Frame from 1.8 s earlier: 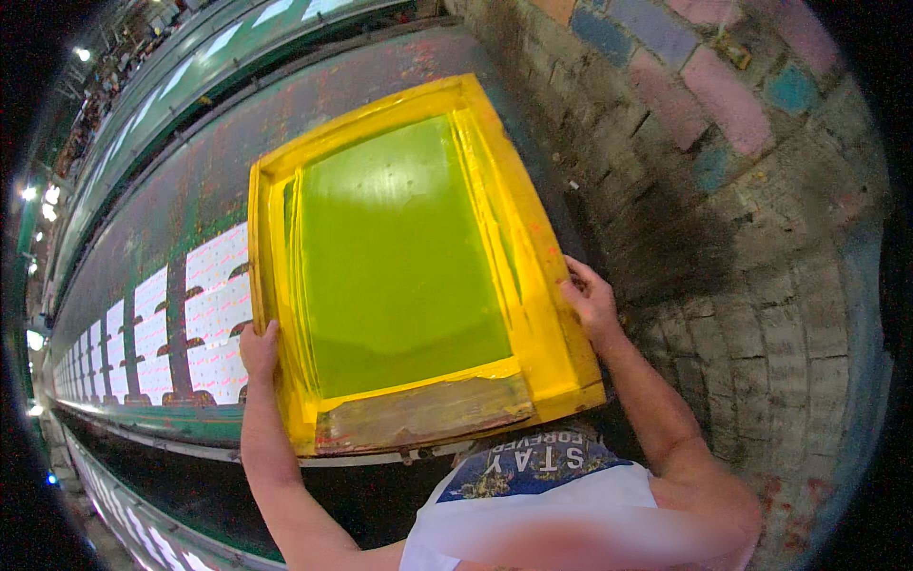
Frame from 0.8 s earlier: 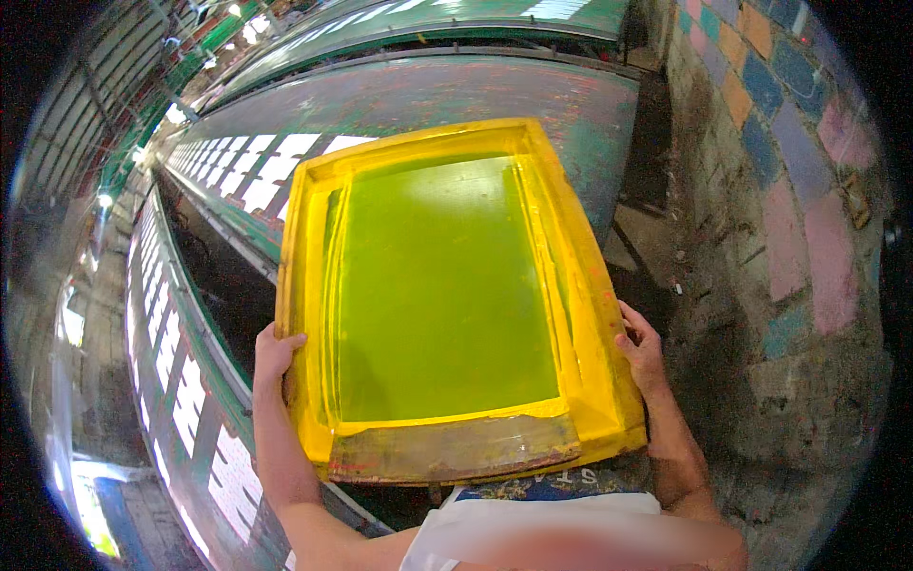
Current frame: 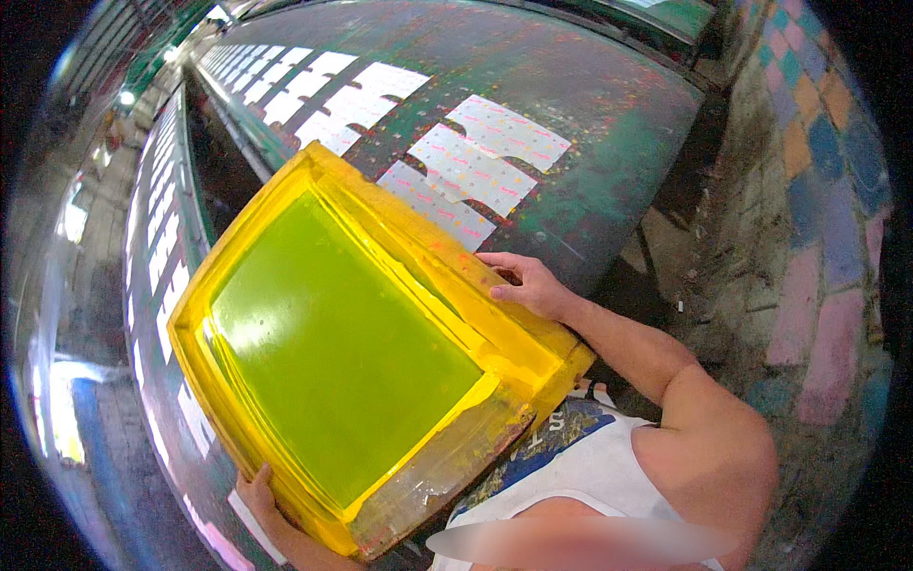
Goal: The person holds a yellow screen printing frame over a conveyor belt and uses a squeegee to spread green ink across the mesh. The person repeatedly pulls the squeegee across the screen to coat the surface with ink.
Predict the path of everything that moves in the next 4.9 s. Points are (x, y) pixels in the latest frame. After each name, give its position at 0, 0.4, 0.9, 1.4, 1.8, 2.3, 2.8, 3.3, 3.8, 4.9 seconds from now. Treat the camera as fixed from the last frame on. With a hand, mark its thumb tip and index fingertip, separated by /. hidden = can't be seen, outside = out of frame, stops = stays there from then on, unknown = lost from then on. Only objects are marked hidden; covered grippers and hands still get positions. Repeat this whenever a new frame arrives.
yellow screen printing frame with green mesh: (349, 350) (334, 453) (325, 544) outside outside (245, 523) (238, 516) (248, 516) (270, 513) (252, 512)
wooden squeegee: (442, 477) (472, 522) (456, 562) outside (347, 551) (307, 499) (300, 486) stops
left hand: (262, 466)/(250, 457) outside outside outside outside outside outside outside outside outside
right hand: (485, 293)/(474, 260) (439, 347)/(415, 317) (342, 442)/(319, 422) (291, 498)/(275, 486) (238, 483)/(230, 474) (221, 410)/(218, 404) (215, 396)/(214, 395) (214, 399)/(217, 395) (243, 424)/(230, 427) (240, 332)/(247, 337)

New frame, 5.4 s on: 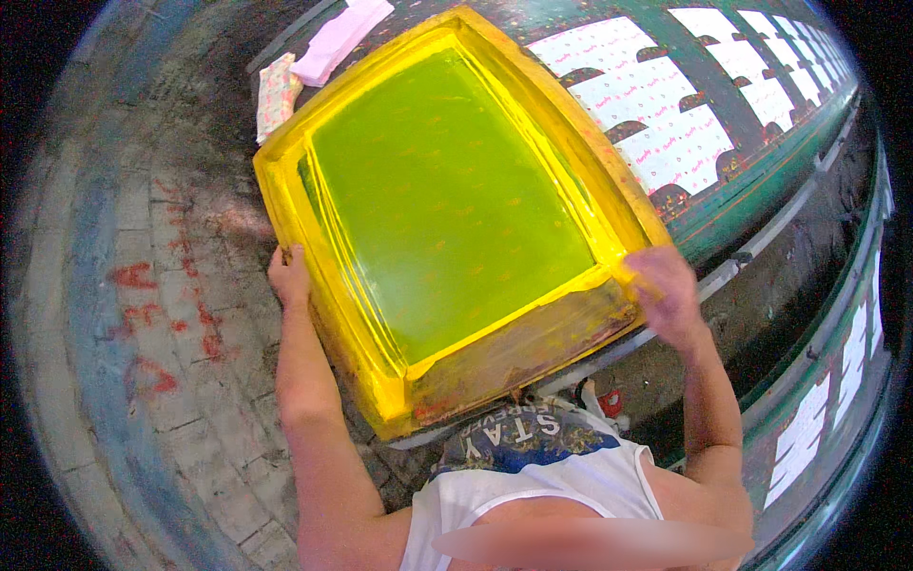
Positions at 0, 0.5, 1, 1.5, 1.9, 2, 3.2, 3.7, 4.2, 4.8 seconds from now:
wooden squeegee: (522, 351) (514, 343) (526, 339) (445, 199) (384, 95) (378, 85) (513, 324) (511, 356) (517, 348) (521, 352)
left hand: (299, 248)/(285, 246) (330, 271)/(308, 276) (335, 262)/(316, 271) (330, 275)/(307, 285) (328, 286)/(306, 294) (329, 288)/(307, 296) (321, 271)/(301, 271) (313, 277)/(297, 282) (308, 282)/(297, 295) (315, 293)/(306, 290)
right hand: (634, 290)/(629, 272) (543, 349)/(515, 337) (547, 344)/(518, 328) (460, 199)/(438, 195) (397, 95)/(379, 94) (392, 85)/(373, 84) (516, 329)/(510, 318) (544, 353)/(534, 320) (608, 201)/(610, 147) (623, 179)/(608, 134)

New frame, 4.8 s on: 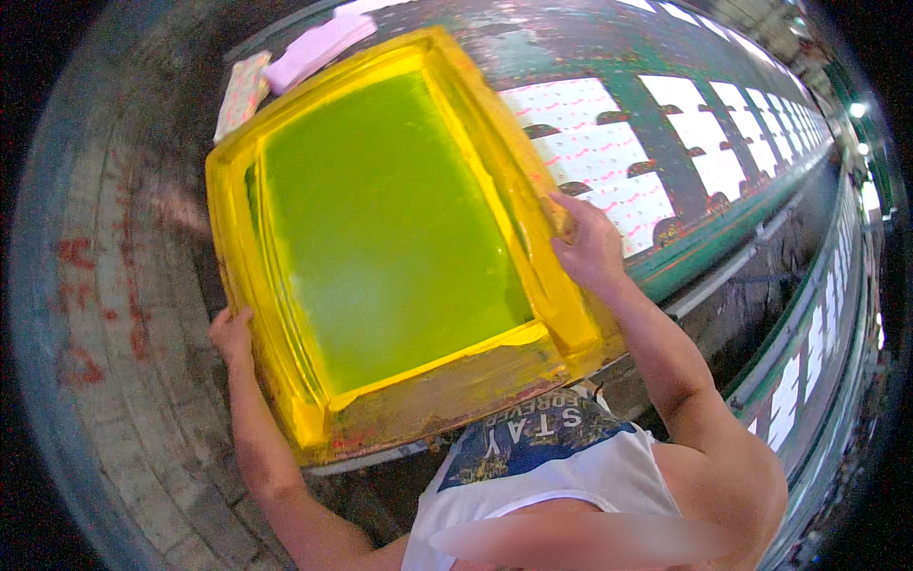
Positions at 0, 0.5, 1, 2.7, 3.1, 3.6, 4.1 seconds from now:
yellow screen printing frame with green mesh: (395, 240) (485, 198) (576, 167) (578, 173) (586, 171) (531, 181) (550, 177)
wooden squeegee: (449, 393) (558, 336) (651, 294) (645, 296) (650, 293) (650, 293) (642, 282)
left hand: (246, 310)/(236, 306) (304, 259)/(294, 249) (417, 223)/(401, 215) (398, 174)/(373, 158) (386, 177)/(367, 163) (391, 172)/(374, 159) (413, 172)/(385, 158)
right hand: (563, 238)/(557, 195) (633, 198)/(629, 165) (685, 188)/(683, 159) (726, 231)/(722, 226) (726, 235)/(723, 229) (714, 240)/(716, 231) (663, 291)/(650, 277)

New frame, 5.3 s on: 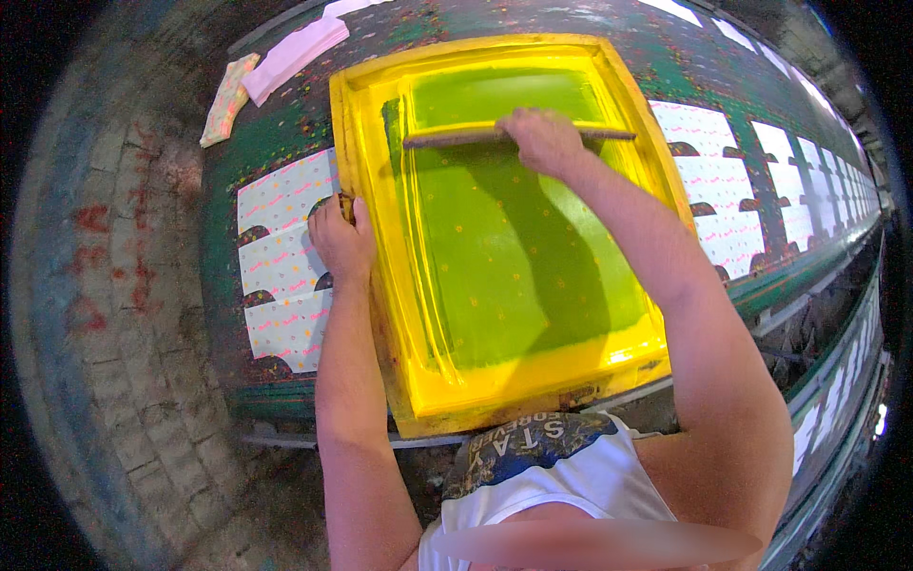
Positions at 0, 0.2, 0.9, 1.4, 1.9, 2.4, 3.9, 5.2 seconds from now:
yellow screen printing frame with green mesh: (511, 226) (511, 219) (510, 222) (520, 222) (524, 220) (546, 216) (676, 188) (706, 203)
wooden squeegee: (519, 136) (505, 86) (521, 103) (564, 306) (568, 371) (567, 370) (709, 323) (729, 321)
left hand: (357, 202)/(335, 195) (354, 206)/(331, 200) (357, 205)/(336, 198) (366, 196)/(342, 187) (364, 212)/(336, 211) (352, 226)/(330, 248) (514, 191)/(498, 189) (582, 159)/(556, 139)
right hand: (530, 144)/(507, 129) (514, 93)/(492, 83) (532, 103)/(517, 99) (576, 313)/(559, 303) (556, 404)/(559, 367) (673, 272)/(684, 240) (761, 226)/(761, 202) (788, 275)/(785, 269)

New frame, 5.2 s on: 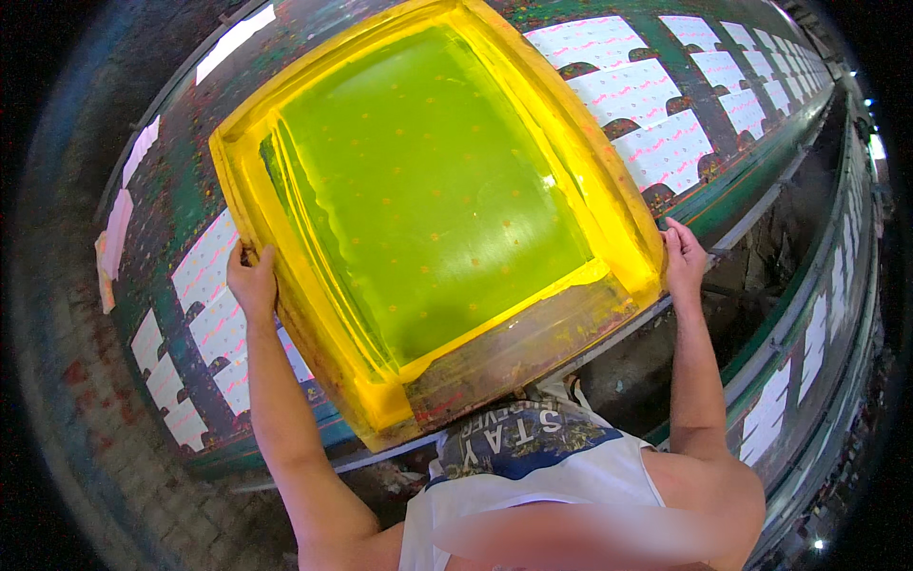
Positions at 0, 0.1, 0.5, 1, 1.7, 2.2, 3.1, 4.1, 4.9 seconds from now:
wooden squeegee: (519, 351) (520, 351) (519, 352) (518, 351) (518, 312) (509, 331) (369, 60) (469, 223) (518, 350)
left hand: (268, 248)/(247, 239) (267, 240)/(245, 230) (266, 242)/(243, 232) (264, 252)/(245, 243) (303, 248)/(280, 240) (303, 247)/(279, 240) (291, 275)/(265, 266) (290, 260)/(263, 253) (283, 263)/(262, 265)
right hand: (670, 228)/(667, 217) (672, 228)/(669, 220) (678, 224)/(673, 218) (620, 293)/(613, 276) (533, 323)/(503, 316) (521, 336)/(488, 330) (365, 65)/(346, 62) (470, 231)/(456, 229) (535, 365)/(524, 330)

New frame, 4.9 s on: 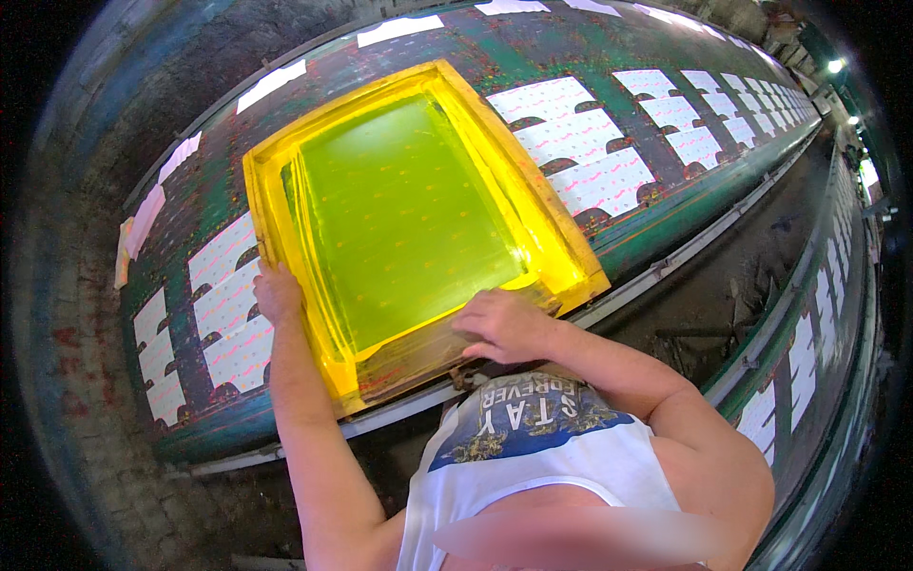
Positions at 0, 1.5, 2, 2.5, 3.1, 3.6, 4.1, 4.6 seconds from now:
yellow screen printing frame with green mesh: (409, 228) (458, 188) (551, 154) (568, 152) (567, 161) (564, 163) (572, 156) (552, 169)
wooden squeegee: (459, 344) (520, 314) (617, 268) (633, 261) (634, 262) (636, 261) (637, 259) (633, 254)
left hand: (282, 265)/(264, 265) (305, 247)/(294, 238) (417, 196)/(398, 188) (441, 191)/(423, 184) (440, 177)/(419, 169) (433, 162)/(415, 153) (427, 163)/(405, 154) (461, 231)/(432, 209)
right hand: (471, 355)/(463, 325) (592, 169)/(586, 139) (657, 161)/(654, 134) (667, 160)/(665, 133) (700, 191)/(699, 186) (713, 193)/(709, 191) (709, 193)/(708, 189) (666, 260)/(659, 247)

